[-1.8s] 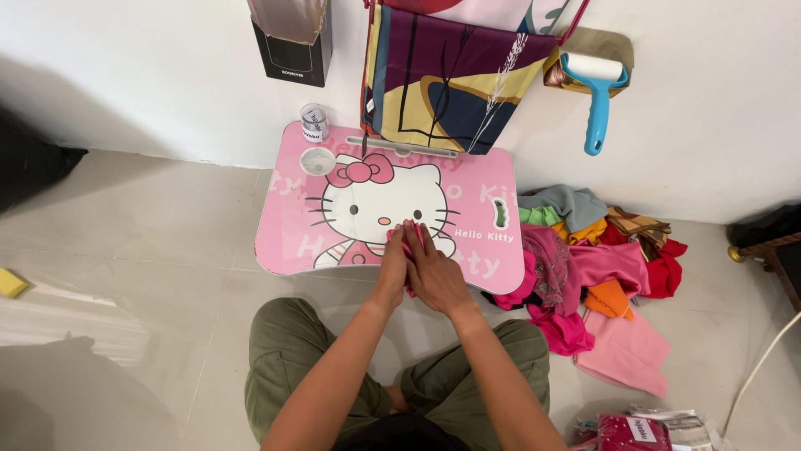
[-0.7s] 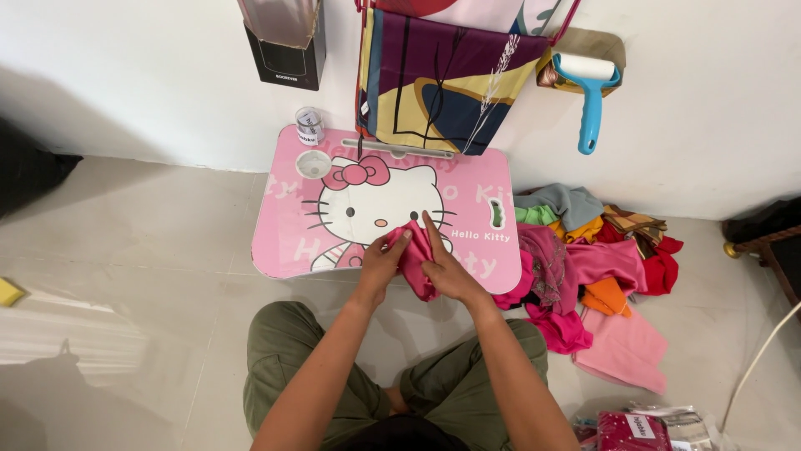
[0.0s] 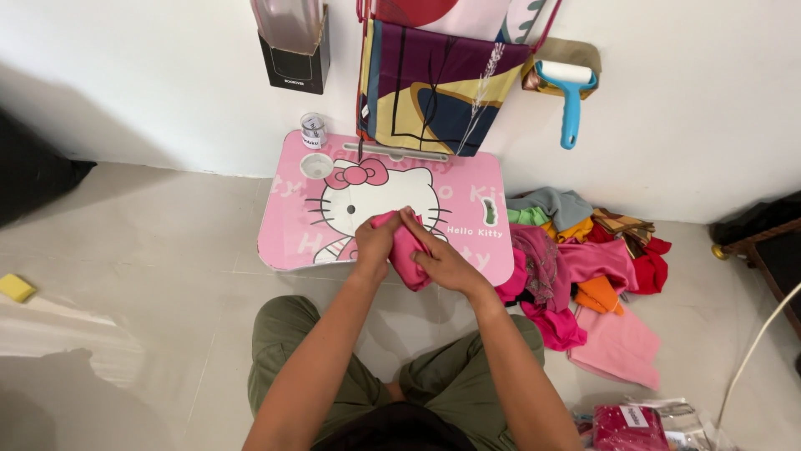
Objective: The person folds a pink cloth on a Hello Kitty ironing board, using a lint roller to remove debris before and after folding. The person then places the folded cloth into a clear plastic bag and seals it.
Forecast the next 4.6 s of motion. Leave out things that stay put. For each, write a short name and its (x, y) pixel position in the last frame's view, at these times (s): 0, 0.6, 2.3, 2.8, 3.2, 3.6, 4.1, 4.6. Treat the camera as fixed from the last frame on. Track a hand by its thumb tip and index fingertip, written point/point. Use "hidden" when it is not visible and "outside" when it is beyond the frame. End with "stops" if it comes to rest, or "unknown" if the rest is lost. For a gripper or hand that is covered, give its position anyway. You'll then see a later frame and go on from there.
pink satin cloth: (405, 251) (418, 259) (414, 147) (427, 156) (429, 179) (428, 204) (441, 211) (407, 229)
left hand: (411, 210)/(402, 218) (401, 215)/(398, 222) (425, 345)/(448, 347) unknown
right hand: (415, 261)/(401, 216) (436, 275)/(410, 249) (437, 164)/(406, 147) (437, 169)/(421, 148) (444, 201)/(421, 174) (442, 223)/(424, 199) (453, 223)/(460, 179) (422, 243)/(440, 184)

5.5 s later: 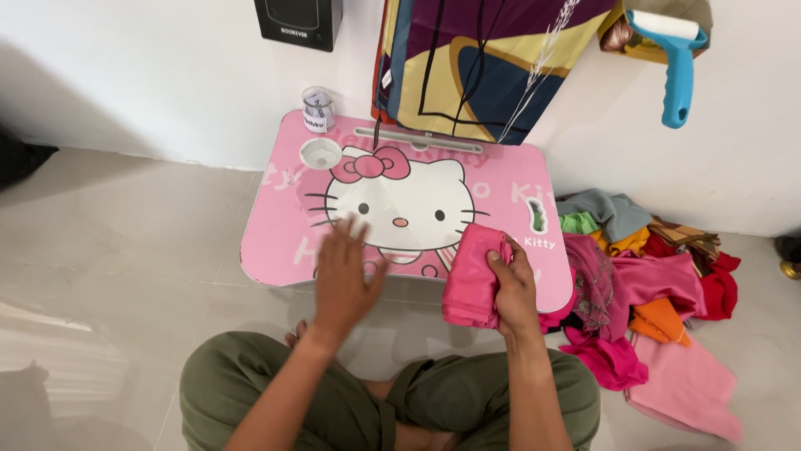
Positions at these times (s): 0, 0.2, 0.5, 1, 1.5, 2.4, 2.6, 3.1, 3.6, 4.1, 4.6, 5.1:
pink satin cloth: (474, 277) (462, 283) (430, 312) (428, 289) (448, 289) (457, 269) (457, 267) (478, 262) (454, 264) (455, 265) (456, 254) (451, 234)
clear plastic bag: (363, 209) (370, 208) (387, 211) (407, 204) (421, 206) (419, 197) (418, 192) (432, 179) (442, 202) (446, 209) (453, 218) (450, 204)
left hand: (388, 258)/(368, 226) (362, 251)/(351, 244) (380, 234)/(375, 236) (387, 234)/(384, 229) (407, 232)/(398, 231) (409, 227)/(381, 205) (405, 214)/(374, 191) (411, 191)/(387, 175) (429, 227)/(407, 206) (448, 231)/(410, 203) (442, 228)/(404, 206) (438, 206)/(390, 191)
right hand: (493, 257)/(503, 237) (477, 262)/(476, 247) (433, 283)/(425, 262) (439, 261)/(432, 236) (463, 260)/(453, 238) (470, 243)/(471, 225) (467, 239)/(467, 222) (496, 231)/(506, 209) (469, 241)/(488, 224) (465, 240)/(484, 231) (447, 258)/(472, 228) (458, 261)/(481, 219)

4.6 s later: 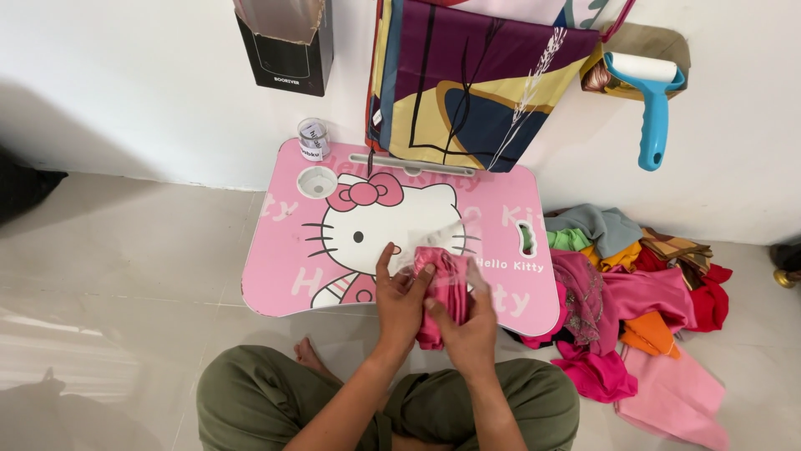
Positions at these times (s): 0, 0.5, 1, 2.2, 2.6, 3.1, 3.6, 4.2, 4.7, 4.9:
pink satin cloth: (441, 292) (435, 276) (427, 273) (440, 268) (435, 276) (420, 300) (413, 278) (418, 253) (414, 243) (417, 242)
clear plastic bag: (437, 261) (433, 250) (427, 247) (433, 257) (433, 268) (426, 299) (420, 279) (421, 256) (414, 247) (417, 247)
left hand: (428, 268)/(394, 242) (422, 251)/(379, 230) (440, 263)/(385, 244) (423, 264)/(428, 246) (423, 271)/(428, 275) (396, 290)/(430, 282) (378, 268)/(425, 261) (379, 238)/(407, 239) (374, 221)/(407, 218) (379, 221)/(411, 218)
right hand: (431, 298)/(456, 266) (441, 302)/(462, 262) (446, 290)/(455, 261) (456, 300)/(477, 273) (491, 337)/(474, 299) (449, 336)/(459, 326) (435, 320)/(452, 291) (439, 316)/(454, 290) (431, 306)/(427, 300) (434, 303)/(434, 272)

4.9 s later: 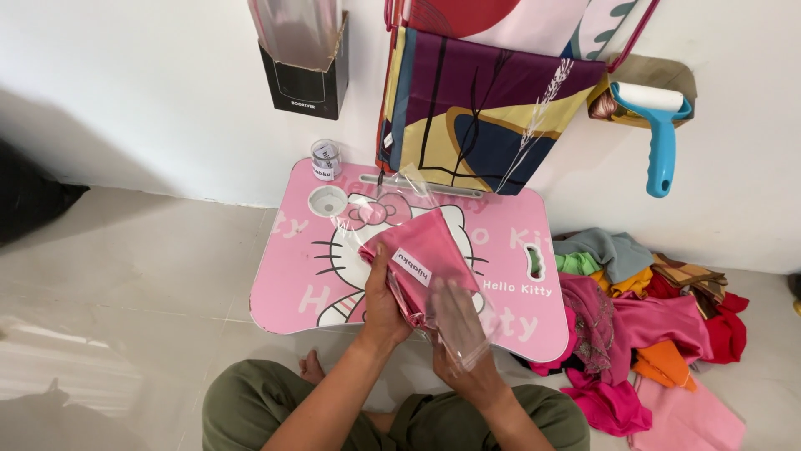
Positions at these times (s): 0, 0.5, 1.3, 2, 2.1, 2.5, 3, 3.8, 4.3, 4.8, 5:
pink satin cloth: (421, 264) (434, 263) (436, 259) (442, 263) (445, 267) (453, 257) (448, 268) (447, 278) (443, 283) (451, 292) (442, 282)
clear plastic bag: (421, 269) (436, 266) (439, 275) (447, 279) (450, 282) (462, 285) (461, 299) (459, 309) (455, 316) (458, 328) (451, 320)
left hand: (383, 243)/(415, 240) (409, 245)/(435, 233) (416, 241)/(445, 255) (417, 247)/(455, 246) (417, 252)/(446, 274) (445, 277)/(475, 259) (390, 256)/(448, 279) (378, 249)/(450, 254) (433, 254)/(424, 254) (428, 249)/(448, 268) (418, 242)/(445, 253)
right hand: (436, 327)/(436, 296) (456, 316)/(432, 282) (430, 306)/(420, 278) (446, 320)/(419, 277) (440, 314)/(420, 281) (446, 290)/(448, 259) (463, 300)/(435, 289) (441, 338)/(454, 269) (437, 329)/(415, 293) (436, 346)/(427, 304) (442, 352)/(440, 310)

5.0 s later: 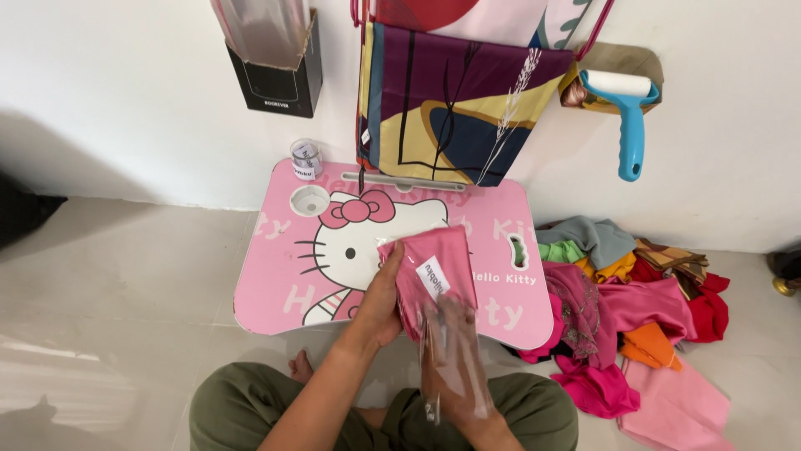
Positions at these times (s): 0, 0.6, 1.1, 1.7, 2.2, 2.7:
clear plastic bag: (439, 316) (441, 309) (445, 304) stops
left hand: (402, 240)/(431, 249) (411, 263)/(426, 268) (401, 261)/(418, 265) (403, 279)/(415, 276) (405, 278)/(421, 273) (425, 302)/(426, 291)
right hand: (434, 348)/(428, 306) (433, 334)/(413, 309) (444, 333)/(421, 306) (448, 323)/(452, 289) (449, 319)/(439, 299) (449, 317)/(449, 295)

